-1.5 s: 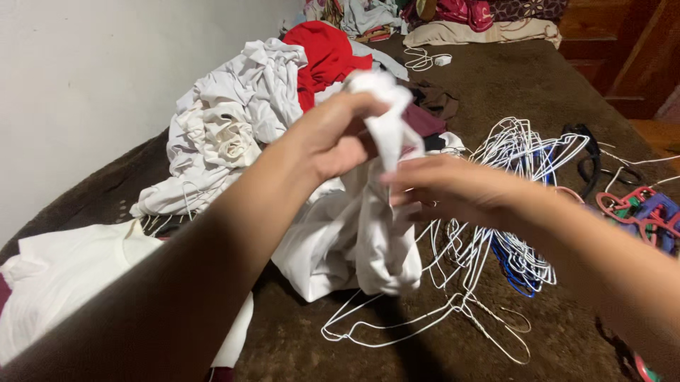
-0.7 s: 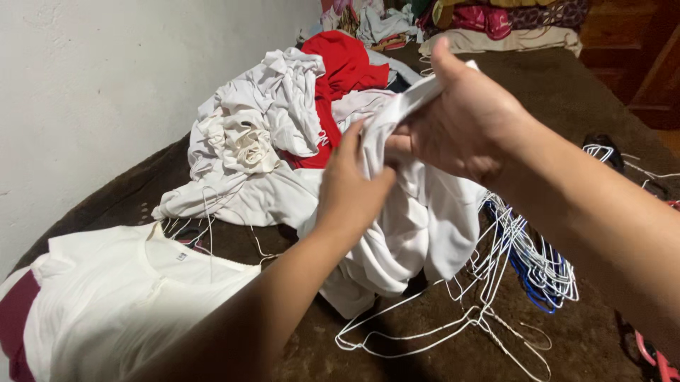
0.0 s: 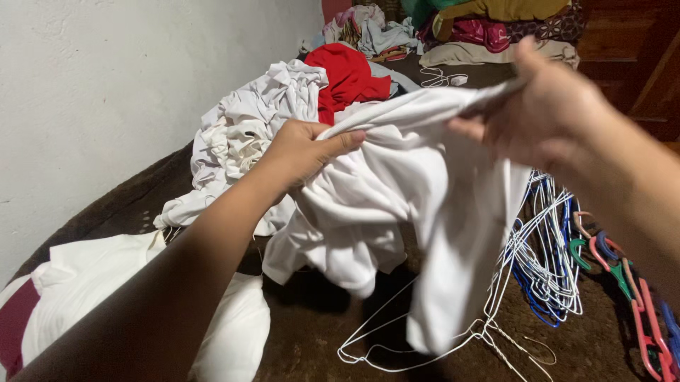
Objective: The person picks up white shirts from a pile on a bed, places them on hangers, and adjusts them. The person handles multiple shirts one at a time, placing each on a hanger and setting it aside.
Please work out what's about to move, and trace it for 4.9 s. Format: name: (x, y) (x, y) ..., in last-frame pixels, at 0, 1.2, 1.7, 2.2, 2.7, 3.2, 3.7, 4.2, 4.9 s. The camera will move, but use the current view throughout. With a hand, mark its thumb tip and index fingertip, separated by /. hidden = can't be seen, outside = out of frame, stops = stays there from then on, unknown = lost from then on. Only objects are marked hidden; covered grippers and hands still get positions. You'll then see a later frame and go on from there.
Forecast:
white polo shirt: (402, 202) (434, 267) (437, 261) (439, 261) (456, 272) (456, 273) (435, 263) (410, 255) (397, 216)
left hand: (360, 139)/(347, 157) (486, 152)/(481, 177) (403, 191)/(393, 184) (414, 184)/(407, 192) (453, 202)/(450, 214) (503, 247)/(447, 202) (412, 198)/(403, 191) (311, 189)/(318, 200) (305, 195)/(318, 202)
right hand: (526, 34)/(465, 75) (468, 196)/(486, 189) (401, 161)/(388, 177) (398, 175)/(387, 189) (430, 191)/(425, 203) (441, 205)/(434, 215) (414, 201)/(402, 213) (445, 176)/(420, 187) (508, 106)/(514, 117)

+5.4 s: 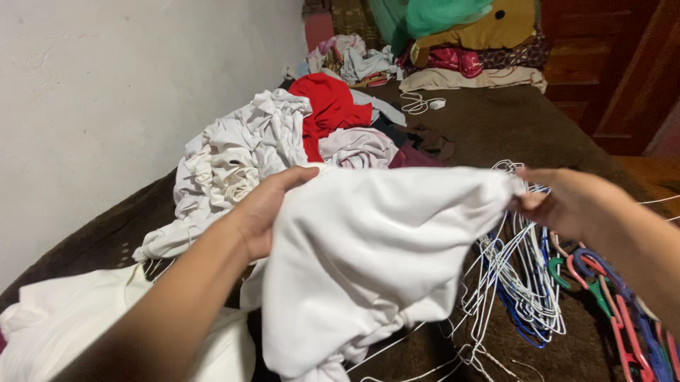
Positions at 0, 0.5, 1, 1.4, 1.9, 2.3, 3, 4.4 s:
white polo shirt: (367, 260) (389, 264) (442, 236) (431, 237) (413, 225) (407, 273) (419, 253) (403, 246)
left hand: (316, 171)/(340, 187) (430, 134)/(452, 156) (505, 100)/(536, 134) (444, 99)/(477, 127) (344, 178)/(355, 197) (362, 157)/(381, 178) (398, 175)/(371, 162) (449, 124)/(462, 148)
right hand: (522, 172)/(518, 183) (420, 218)/(400, 226) (380, 256)/(370, 267) (390, 249)/(379, 261) (504, 125)/(491, 133) (495, 134)/(484, 148) (468, 128)/(452, 144) (410, 193)/(396, 196)

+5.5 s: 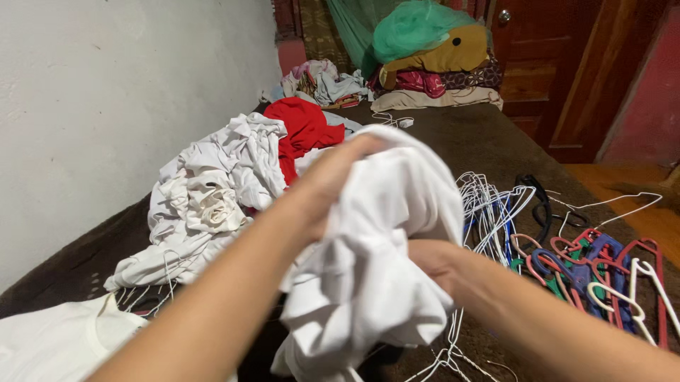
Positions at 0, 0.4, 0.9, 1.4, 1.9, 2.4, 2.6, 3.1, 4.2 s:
white polo shirt: (372, 255) (366, 261) (349, 271) (370, 286) (359, 281) (358, 279) (369, 274) (362, 264) (362, 272)
left hand: (382, 143)/(405, 157) (308, 206)/(310, 223) (281, 231)/(267, 245) (389, 226)/(361, 221) (338, 184)/(342, 199) (330, 183)/(340, 190) (373, 166)/(383, 180) (316, 131)/(335, 141) (297, 192)/(305, 193)
right hand: (368, 276)/(363, 286) (415, 221)/(398, 233) (426, 199)/(431, 212) (392, 198)/(400, 206) (401, 231)/(397, 238) (393, 227)/(381, 236) (383, 242)/(369, 240) (387, 247)/(387, 252) (464, 191)/(451, 199)

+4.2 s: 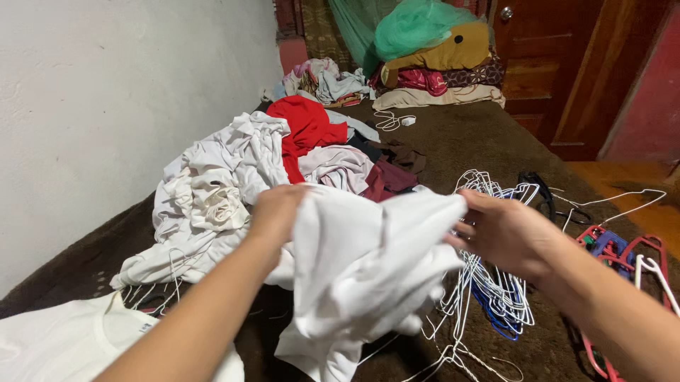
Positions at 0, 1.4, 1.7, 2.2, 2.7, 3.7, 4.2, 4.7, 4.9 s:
white polo shirt: (367, 271) (386, 265) (387, 248) (397, 263) (387, 263) (334, 205) (371, 228) (359, 225) (337, 177)
left hand: (301, 192)/(308, 193) (352, 191)/(356, 186) (239, 150)/(246, 148) (370, 225)/(347, 191) (348, 126)/(360, 125) (286, 105)/(312, 107) (362, 162)/(348, 155) (280, 164)/(276, 176) (239, 77)/(252, 86)
right hand: (467, 189)/(455, 198) (429, 150)/(411, 147) (512, 140)/(488, 139) (466, 132)/(443, 141) (420, 189)/(440, 160) (452, 111)/(451, 153) (398, 160)/(383, 173) (426, 159)/(418, 172) (442, 150)/(430, 159)

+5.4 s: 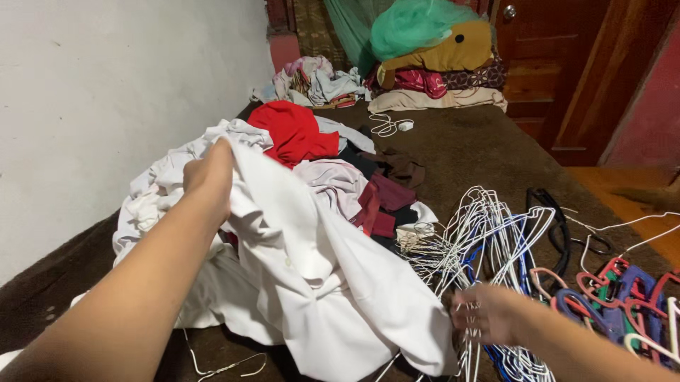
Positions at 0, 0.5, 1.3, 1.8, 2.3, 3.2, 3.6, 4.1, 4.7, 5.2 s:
white polo shirt: (324, 271) (300, 247) (316, 270) (339, 294) (330, 283) (303, 283) (336, 270) (371, 321) (344, 314) (334, 309)
white wire hanger: hidden (424, 336) (418, 356) (396, 259) (353, 264) (435, 157) (389, 143) (386, 160) (375, 278) (359, 265)
left hand: (223, 145)/(217, 168) (195, 75)/(182, 77) (297, 161)/(309, 168) (374, 207)/(377, 232) (304, 192)/(326, 185) (256, 184)/(282, 189) (248, 84)/(275, 76) (262, 199)/(260, 202) (204, 158)/(241, 162) (144, 121)/(218, 152)
right hand: (458, 294)/(455, 304) (433, 327)/(424, 335) (431, 262)/(432, 264) (397, 242)/(388, 237) (390, 273)/(380, 262) (514, 106)/(493, 99) (439, 85)/(419, 86) (426, 82)/(401, 91) (391, 241)/(379, 247) (380, 243)/(365, 251)

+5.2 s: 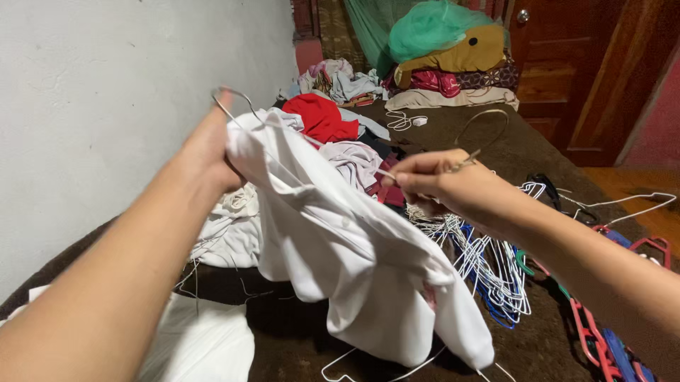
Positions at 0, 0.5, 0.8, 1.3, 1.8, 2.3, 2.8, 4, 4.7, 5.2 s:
white polo shirt: (356, 244) (353, 239) (354, 248) (357, 265) (348, 266) (357, 259) (363, 256) (388, 258) (387, 227) (390, 234)
white wire hanger: (377, 202) (380, 212) (391, 221) (431, 164) (489, 207) (492, 238) (499, 241) (462, 243) (467, 210) (470, 205)
left hand: (226, 91)/(273, 118) (228, 81)/(267, 116) (265, 116)/(273, 130) (282, 150)/(299, 160) (282, 128)/(299, 141) (316, 124)/(324, 134) (300, 111)/(319, 118) (410, 117)/(421, 140) (295, 122)/(318, 139) (320, 166)/(338, 174)
right hand: (394, 179)/(383, 188) (406, 195)/(394, 201) (420, 205)/(410, 211) (450, 135)/(439, 136) (481, 141)/(471, 154) (477, 185)/(466, 197) (493, 185)/(484, 196) (450, 187)/(450, 202) (505, 161)/(501, 176) (503, 154)/(501, 164)

